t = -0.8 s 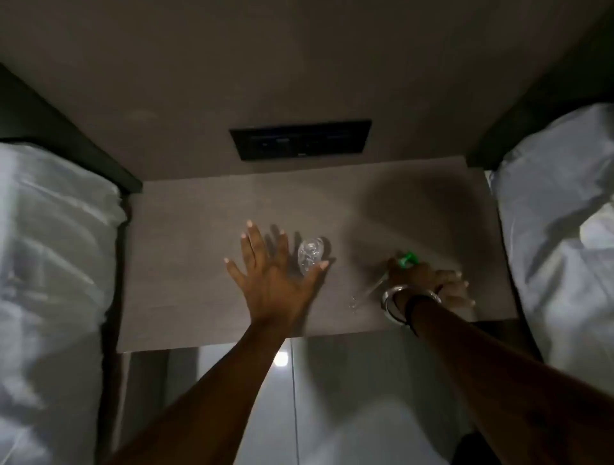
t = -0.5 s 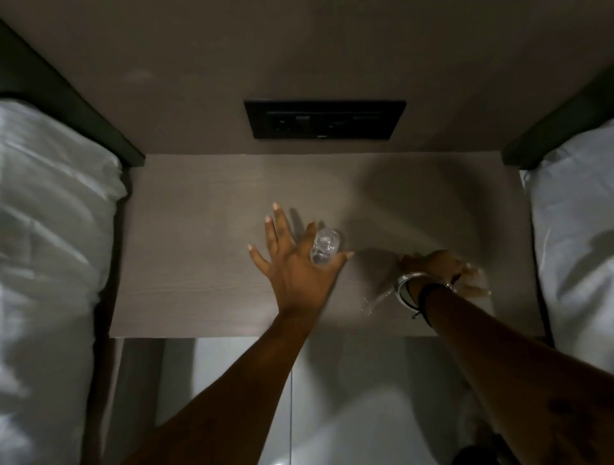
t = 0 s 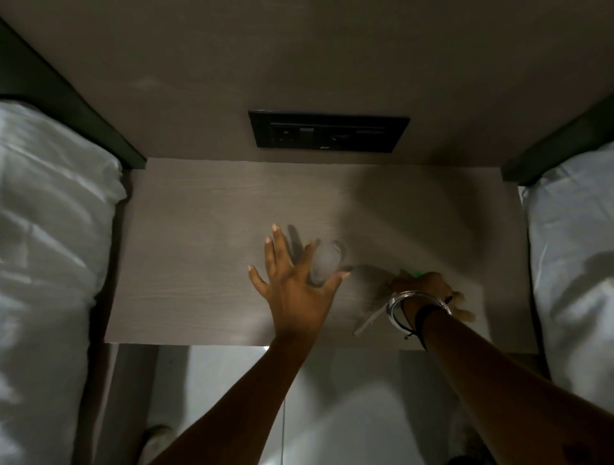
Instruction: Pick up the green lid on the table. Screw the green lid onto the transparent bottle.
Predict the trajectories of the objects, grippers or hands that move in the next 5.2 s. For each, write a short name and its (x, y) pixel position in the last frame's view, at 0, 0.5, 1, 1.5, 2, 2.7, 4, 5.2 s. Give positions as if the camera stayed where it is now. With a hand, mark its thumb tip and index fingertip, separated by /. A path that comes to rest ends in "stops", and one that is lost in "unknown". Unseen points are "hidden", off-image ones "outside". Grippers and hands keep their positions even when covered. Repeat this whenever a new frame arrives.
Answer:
green pump lid with clear tube: (414, 276) (419, 178) (332, 248) (333, 248) (333, 250) (326, 246) stops
left hand: (348, 271)/(315, 238) (345, 271)/(326, 246) (340, 269)/(324, 243) (338, 267)/(325, 243) (334, 269)/(323, 244) (334, 267)/(323, 252) (319, 261)/(321, 241) (318, 273)/(329, 248)
right hand: (393, 275)/(412, 292) (389, 182)/(403, 190) (324, 259)/(327, 241) (318, 263)/(327, 231) (304, 271)/(328, 230) (313, 263)/(330, 235) (308, 265)/(340, 229) (321, 238)/(341, 254)

